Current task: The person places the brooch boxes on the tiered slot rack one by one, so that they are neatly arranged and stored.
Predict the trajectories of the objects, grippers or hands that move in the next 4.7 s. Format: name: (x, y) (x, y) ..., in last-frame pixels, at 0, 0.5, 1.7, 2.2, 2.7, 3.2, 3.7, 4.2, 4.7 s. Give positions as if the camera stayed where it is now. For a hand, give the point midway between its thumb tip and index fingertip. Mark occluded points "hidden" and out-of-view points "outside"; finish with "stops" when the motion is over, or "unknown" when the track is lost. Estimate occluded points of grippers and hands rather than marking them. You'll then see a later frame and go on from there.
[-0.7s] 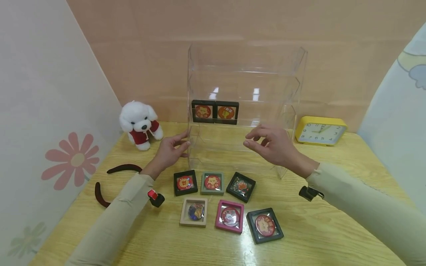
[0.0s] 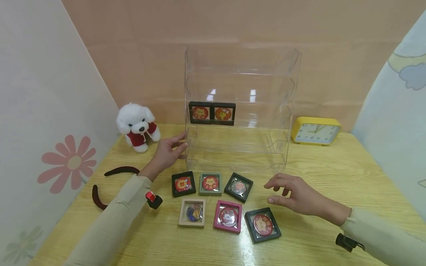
black box with red star brooch: (263, 225) (263, 225) (266, 225) (275, 220) (286, 194) (291, 170) (288, 154) (280, 135) (273, 117)
right hand: (271, 196) (272, 213) (278, 223) (286, 210) (300, 187) (308, 163) (306, 147) (298, 129) (292, 110)

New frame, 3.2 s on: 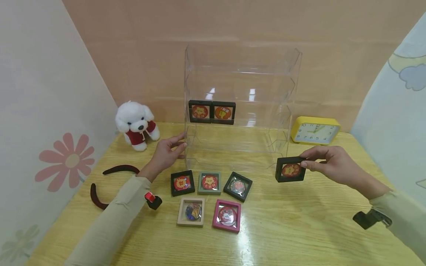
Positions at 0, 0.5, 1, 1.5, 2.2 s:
black box with red star brooch: (291, 170) (288, 153) (280, 135) (274, 117) (266, 106)
right hand: (308, 163) (306, 147) (298, 129) (292, 109) (284, 99)

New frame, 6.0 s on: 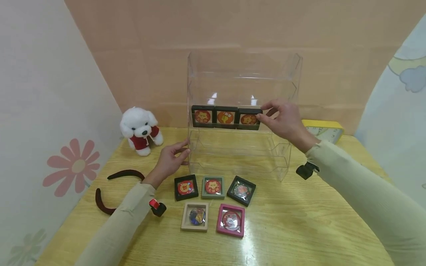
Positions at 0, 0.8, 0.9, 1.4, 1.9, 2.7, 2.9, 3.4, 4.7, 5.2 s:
black box with green brooch: (241, 191) (241, 191) (241, 191) (241, 191) (241, 190) (242, 190) (242, 190) (244, 189) (251, 188) (260, 179)
right hand: (263, 114) (258, 152) (258, 158) (257, 178) (251, 189) (250, 194) (250, 194) (252, 191) (260, 183) (271, 175)

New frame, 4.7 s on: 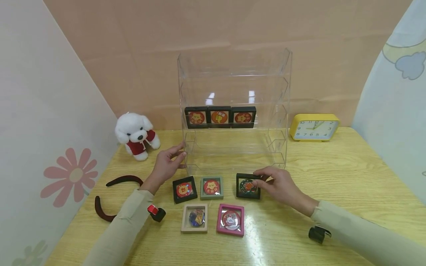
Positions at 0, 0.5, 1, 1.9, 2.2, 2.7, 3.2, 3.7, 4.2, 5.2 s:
black box with green brooch: (248, 186) (257, 177) (261, 168) (269, 142) (270, 129) (273, 109) (274, 101) (273, 103) (271, 108) (267, 116)
right hand: (257, 181) (267, 172) (274, 163) (286, 136) (287, 123) (290, 101) (291, 91) (286, 92) (283, 99) (279, 108)

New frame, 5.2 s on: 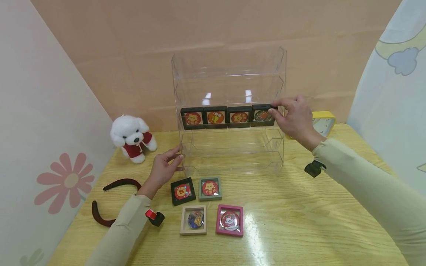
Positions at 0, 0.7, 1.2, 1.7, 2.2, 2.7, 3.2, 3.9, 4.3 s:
pink brooch box: (230, 220) (230, 220) (230, 220) (230, 220) (230, 220) (229, 220) (229, 221) (233, 224) (238, 215)
right hand: (275, 107) (275, 107) (272, 113) (240, 156) (235, 211) (237, 224) (238, 226) (241, 218) (246, 210)

